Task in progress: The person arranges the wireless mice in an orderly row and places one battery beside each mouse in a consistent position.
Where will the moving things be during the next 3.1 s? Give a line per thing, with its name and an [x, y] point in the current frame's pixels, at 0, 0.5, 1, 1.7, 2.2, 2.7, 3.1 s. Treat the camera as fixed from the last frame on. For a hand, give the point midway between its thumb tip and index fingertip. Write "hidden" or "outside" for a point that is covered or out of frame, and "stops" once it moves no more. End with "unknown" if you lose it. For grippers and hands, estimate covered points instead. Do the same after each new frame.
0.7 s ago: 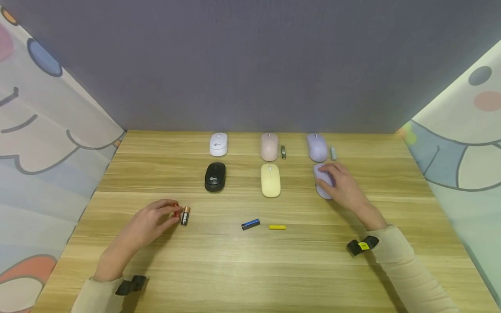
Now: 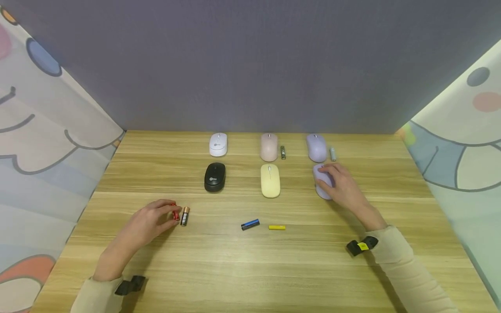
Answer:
red battery: [176, 215] [174, 212] [179, 196] [200, 174] [212, 166] [221, 161] [228, 153]
left hand: [174, 219] [172, 216] [176, 200] [198, 177] [211, 168] [219, 164] [226, 154]

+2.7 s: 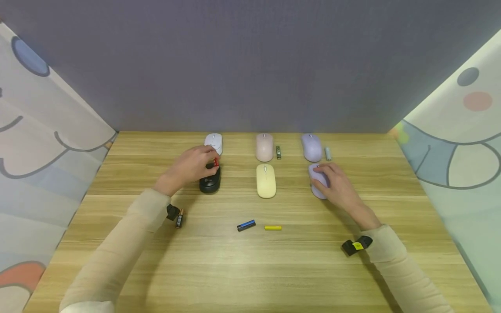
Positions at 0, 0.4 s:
red battery: [216, 162] [223, 153]
left hand: [214, 165] [221, 155]

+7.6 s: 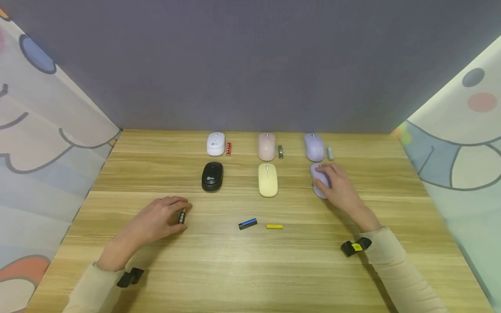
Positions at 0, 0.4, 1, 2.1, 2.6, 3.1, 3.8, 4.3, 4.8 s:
black and copper battery: [182, 217] [182, 216] [180, 217] [179, 215] [187, 205] [203, 192] [222, 182] [227, 181] [228, 182]
left hand: [184, 219] [183, 221] [180, 222] [179, 219] [187, 208] [202, 194] [223, 185] [229, 185] [229, 185]

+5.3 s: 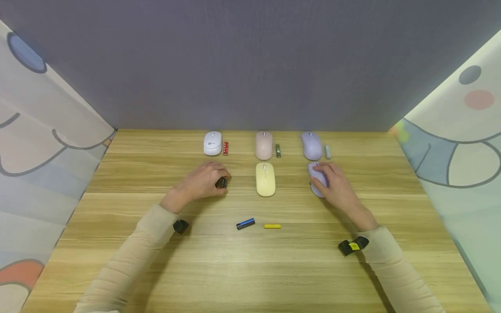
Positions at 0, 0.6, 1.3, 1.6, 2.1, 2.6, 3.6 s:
left hand: [226, 186] [226, 185] [226, 186] [226, 185] [221, 181] [216, 180] [215, 180]
right hand: [316, 175] [316, 175] [316, 175] [316, 175] [316, 176] [315, 177] [284, 191]

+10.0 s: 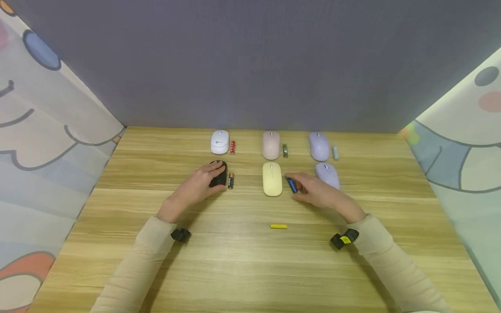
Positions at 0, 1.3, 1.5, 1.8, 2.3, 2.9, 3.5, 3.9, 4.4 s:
right hand: [290, 187] [288, 186] [288, 186] [288, 186] [289, 186] [292, 187] [285, 201] [276, 219] [275, 230]

